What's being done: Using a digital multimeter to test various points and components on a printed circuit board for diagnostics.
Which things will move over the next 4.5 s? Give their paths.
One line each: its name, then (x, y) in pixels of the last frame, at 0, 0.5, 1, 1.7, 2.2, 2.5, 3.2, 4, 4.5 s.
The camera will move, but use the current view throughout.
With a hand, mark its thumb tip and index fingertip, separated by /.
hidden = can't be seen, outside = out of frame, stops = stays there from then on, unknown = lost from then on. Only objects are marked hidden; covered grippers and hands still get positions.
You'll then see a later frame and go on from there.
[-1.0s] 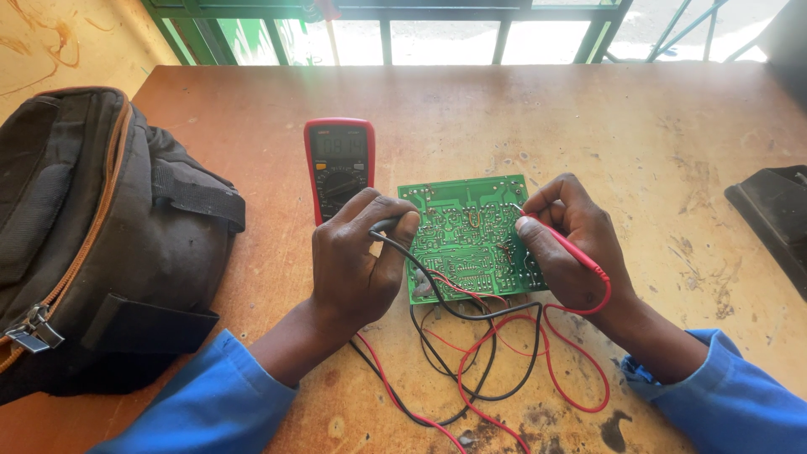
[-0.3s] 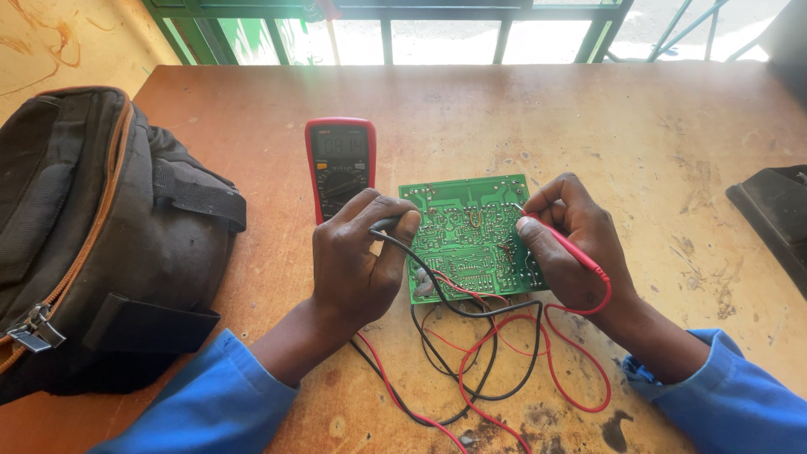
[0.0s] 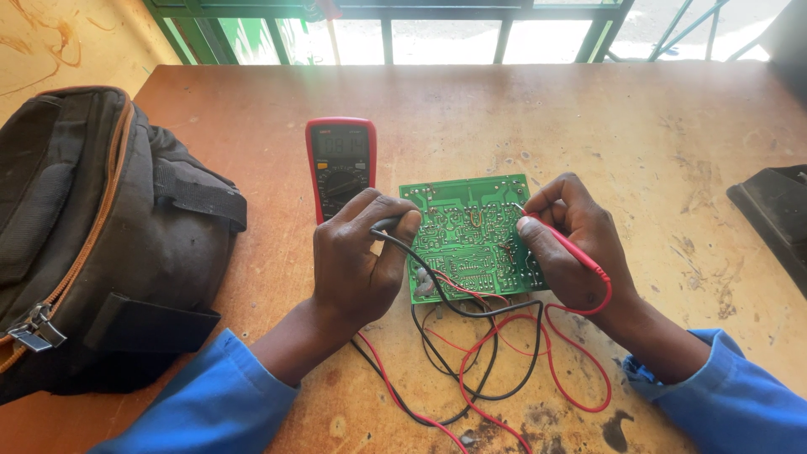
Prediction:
red multimeter probe: (564, 242) (564, 242) (561, 243) (561, 242) (561, 243) (561, 244) (561, 243) (549, 238) (510, 224)
black multimeter probe: (387, 224) (387, 225) (387, 226) (386, 225) (385, 223) (385, 224) (390, 228) (416, 247) (412, 225)
left hand: (413, 208)/(423, 215) (413, 209)/(423, 217) (416, 210)/(423, 218) (414, 210)/(424, 218) (412, 208)/(421, 215) (413, 208)/(423, 215) (417, 213)/(424, 217) (437, 235)/(436, 225) (425, 223)/(432, 183)
right hand: (525, 223)/(528, 215) (524, 225)/(527, 215) (524, 227)/(527, 216) (524, 225)/(526, 216) (523, 226)/(526, 215) (524, 226)/(526, 216) (524, 226)/(527, 215) (523, 222)/(527, 209) (515, 224)/(511, 181)

